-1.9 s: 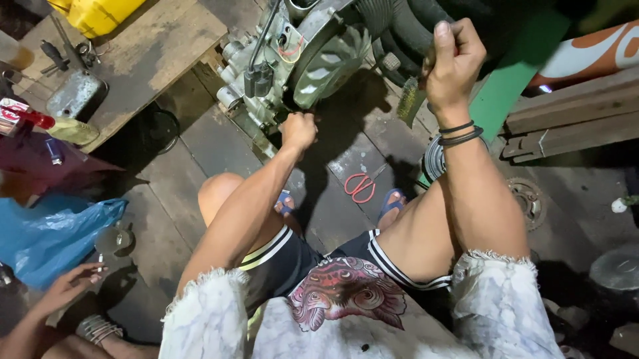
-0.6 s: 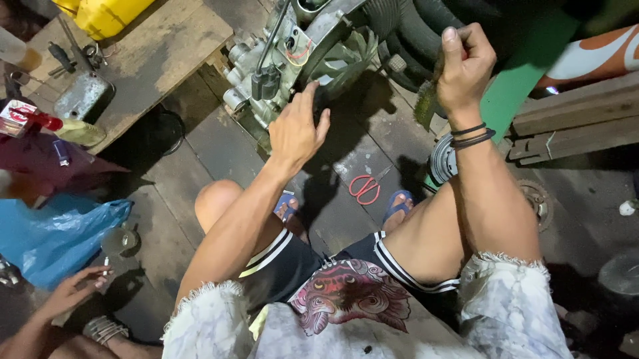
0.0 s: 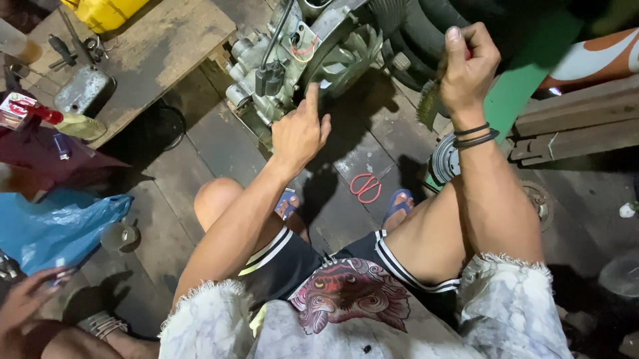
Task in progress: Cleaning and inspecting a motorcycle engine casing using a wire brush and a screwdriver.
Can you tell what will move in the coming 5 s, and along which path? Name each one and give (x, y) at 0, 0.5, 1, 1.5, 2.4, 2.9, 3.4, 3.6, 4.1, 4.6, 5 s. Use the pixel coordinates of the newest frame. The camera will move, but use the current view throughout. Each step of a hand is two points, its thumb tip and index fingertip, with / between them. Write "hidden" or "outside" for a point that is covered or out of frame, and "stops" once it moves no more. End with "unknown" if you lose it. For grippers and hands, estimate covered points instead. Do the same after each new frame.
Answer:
red-handled wire brush: (433, 93) (432, 92) (430, 90) (427, 89) (414, 88) (395, 83) (396, 69) (401, 44) (374, 66) (383, 59) (370, 67)
finned metal flywheel: (345, 61) (345, 62) (345, 61) (345, 61) (343, 63) (344, 68) (345, 62) (341, 67) (346, 77) stops
left hand: (324, 115)/(308, 81) (322, 120)/(306, 88) (320, 127)/(305, 92) (318, 136)/(303, 100) (319, 144)/(303, 104) (318, 148)/(308, 114) (314, 113)/(304, 115) (306, 107)/(308, 125) (310, 110)/(310, 126) (308, 111)/(313, 119) (310, 112)/(315, 121)
right hand: (453, 30)/(452, 50) (452, 29)/(451, 50) (454, 25)/(453, 47) (453, 22)/(451, 44) (446, 19)/(441, 38) (442, 8)/(434, 29) outside/(440, 11) outside outside/(426, 10) outside outside/(423, 10)

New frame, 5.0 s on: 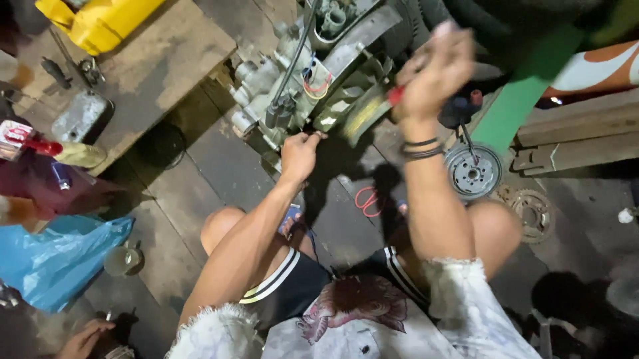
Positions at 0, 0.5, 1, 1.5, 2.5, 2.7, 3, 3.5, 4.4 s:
red-handled wire brush: (383, 105) (357, 126) (380, 106) (362, 121) (382, 111) (356, 131) (352, 136) (384, 122) (363, 123)
right hand: (449, 30)/(436, 51) (386, 74)/(381, 89) (446, 42)/(436, 58) (398, 64)/(393, 77) (451, 47)/(428, 68) (383, 91)/(374, 112) (380, 98)/(368, 116) (449, 83)/(432, 101) (394, 80)/(390, 91)

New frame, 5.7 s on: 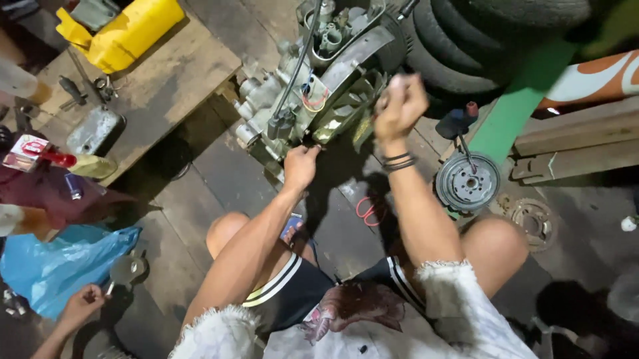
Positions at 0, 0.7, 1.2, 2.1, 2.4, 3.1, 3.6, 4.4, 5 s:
red-handled wire brush: (369, 123) (373, 128) (398, 156) (386, 163) (388, 165) (389, 154) (394, 129) (386, 115) (362, 137)
finned metal flywheel: (348, 109) (355, 111) (345, 98) (351, 90) (354, 91) (363, 90) (354, 95) (353, 96) (352, 106)
left hand: (319, 147)/(318, 155) (320, 151)/(318, 161) (316, 142)/(315, 150) (328, 137)/(325, 127) (321, 125)/(337, 94) (320, 132)/(334, 101) (315, 145)/(318, 131) (313, 147)/(316, 130) (314, 141)/(320, 133)
right hand: (398, 78)/(388, 98) (401, 99)/(389, 113) (433, 121)/(421, 132) (428, 117)/(418, 129) (424, 121)/(416, 132) (433, 112)/(428, 122) (461, 85)/(445, 98) (444, 64)/(433, 75) (403, 98)/(386, 114)

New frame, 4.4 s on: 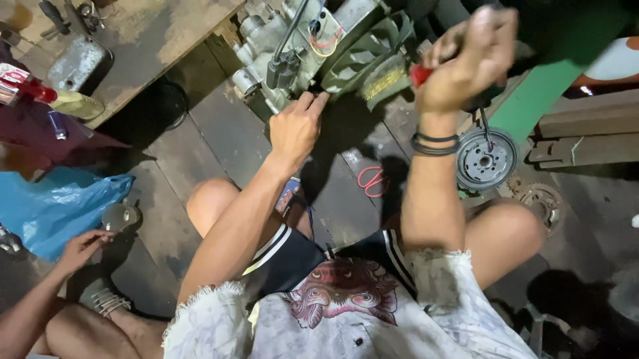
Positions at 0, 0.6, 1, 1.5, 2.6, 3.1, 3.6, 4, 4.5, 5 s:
red-handled wire brush: (405, 79) (373, 104) (385, 85) (361, 102) (356, 103) (384, 83) (401, 76) (394, 79) (362, 105) (388, 76)
left hand: (316, 111)/(321, 91) (318, 104)/(325, 95) (317, 99)/(324, 94) (322, 101)/(331, 94) (324, 98)/(333, 91) (320, 105)/(326, 88) (324, 108)/(331, 87) (326, 108)/(332, 87) (326, 106)/(333, 87) (324, 104)/(329, 86)
right hand: (488, 18)/(470, 33) (427, 61)/(404, 79) (466, 33)/(435, 49) (392, 55)/(379, 75) (406, 43)/(390, 67) (461, 25)/(452, 40) (499, 7)/(478, 28) (471, 7)/(468, 25) (401, 50)/(396, 61) (466, 8)/(457, 26)

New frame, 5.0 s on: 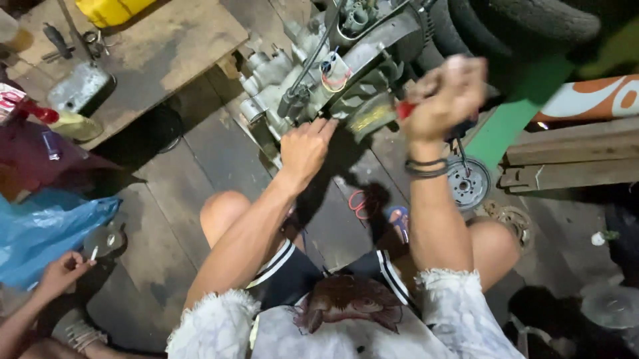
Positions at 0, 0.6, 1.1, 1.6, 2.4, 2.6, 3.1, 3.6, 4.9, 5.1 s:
red-handled wire brush: (391, 113) (375, 120) (365, 132) (363, 130) (371, 126) (358, 134) (382, 126) (359, 133) (359, 134) (377, 126)
left hand: (325, 133)/(330, 117) (327, 135)/(333, 119) (330, 133)/(338, 125) (333, 134)/(340, 125) (328, 132)/(337, 123) (333, 131)/(340, 122) stops
right hand: (457, 64)/(450, 76) (420, 63)/(412, 74) (403, 84)/(393, 98) (405, 81)/(393, 101) (413, 79)/(401, 96) (383, 93)/(376, 109) (442, 83)/(419, 94) (382, 95)/(376, 108) (381, 100)/(376, 110) (436, 94)/(415, 93)

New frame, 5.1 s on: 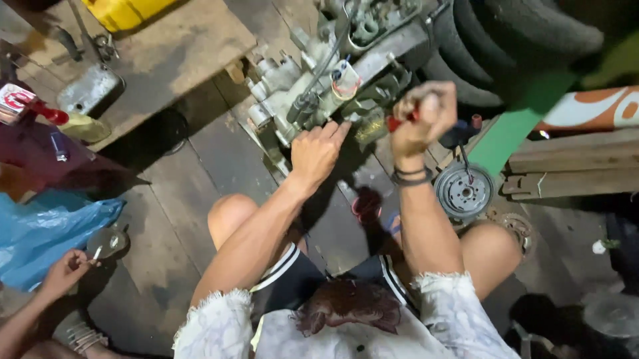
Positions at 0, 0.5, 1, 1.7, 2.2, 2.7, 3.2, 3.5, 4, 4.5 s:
red-handled wire brush: (381, 126) (360, 145) (465, 115) (460, 124) (457, 123) (457, 123) (456, 124) (457, 125) (452, 126) (454, 121)
left hand: (338, 134)/(348, 124) (336, 136)/(345, 126) (341, 133)/(339, 124) (334, 127)/(348, 102) (329, 131)/(339, 112) (326, 131)/(331, 116) (342, 127)/(339, 115) (340, 122)/(352, 98) (335, 124)/(345, 107) (332, 126)/(341, 114)
right hand: (440, 93)/(419, 93) (381, 115)/(373, 120) (521, 62)/(510, 75) (502, 70)/(496, 86) (504, 69)/(495, 82) (504, 70)/(496, 83) (500, 71)/(493, 84) (500, 74)/(493, 88) (505, 72)/(495, 84) (494, 83)/(499, 73)

